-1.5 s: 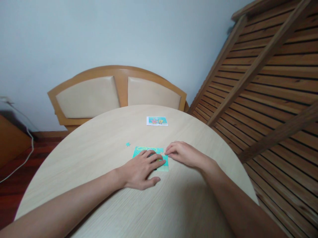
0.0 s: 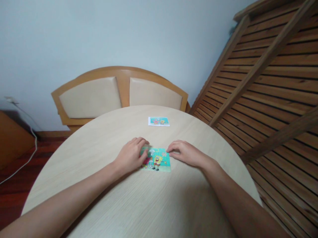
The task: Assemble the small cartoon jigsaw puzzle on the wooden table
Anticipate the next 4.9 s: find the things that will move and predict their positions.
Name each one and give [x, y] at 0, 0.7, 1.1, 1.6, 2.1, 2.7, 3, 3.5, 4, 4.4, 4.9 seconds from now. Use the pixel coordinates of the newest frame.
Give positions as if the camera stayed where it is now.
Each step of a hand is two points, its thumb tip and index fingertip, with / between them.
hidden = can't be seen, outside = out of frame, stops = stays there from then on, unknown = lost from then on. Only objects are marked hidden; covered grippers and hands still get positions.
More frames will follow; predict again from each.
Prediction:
small turquoise puzzle piece: hidden hidden hidden hidden [154, 151] [163, 152] [164, 153] [164, 153] hidden hidden hidden
left hand: [147, 151]/[149, 148] [130, 148]/[132, 147] [131, 149]/[130, 149] [138, 146]/[138, 148] [154, 153]/[150, 153] [157, 170]/[162, 168] [157, 170]/[162, 169] [157, 171]/[162, 168] [156, 171]/[161, 170] [157, 176]/[165, 163] [160, 182]/[167, 164]
right hand: [170, 154]/[167, 154] [176, 151]/[173, 150] [179, 154]/[176, 152] [175, 152]/[172, 153] [160, 156]/[157, 152] [164, 152]/[162, 152] [165, 153]/[163, 154] [166, 153]/[164, 154] [168, 155]/[164, 156] [176, 155]/[175, 153] [176, 157]/[174, 154]

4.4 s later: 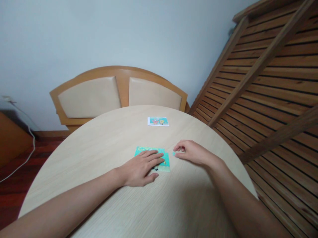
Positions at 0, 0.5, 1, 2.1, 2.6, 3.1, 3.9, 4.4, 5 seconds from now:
cartoon jigsaw puzzle: [151, 159] [150, 160] [150, 160] [150, 160] [150, 160] [158, 155] [164, 149] [187, 132] [182, 123]
small turquoise puzzle piece: [174, 154] [173, 155] [169, 154] [166, 153] hidden hidden hidden hidden hidden
left hand: [156, 176]/[164, 162] [159, 181]/[166, 163] [158, 182]/[166, 163] [158, 183]/[166, 164] [158, 180]/[165, 163] [148, 156]/[153, 148] [150, 158]/[152, 146] stops
right hand: [176, 155]/[175, 152] [175, 157]/[173, 153] [171, 154]/[167, 154] [167, 153]/[163, 144] [166, 161]/[164, 158] [166, 166]/[166, 151] [166, 157]/[156, 153] [184, 138]/[180, 133] [172, 135]/[177, 127]

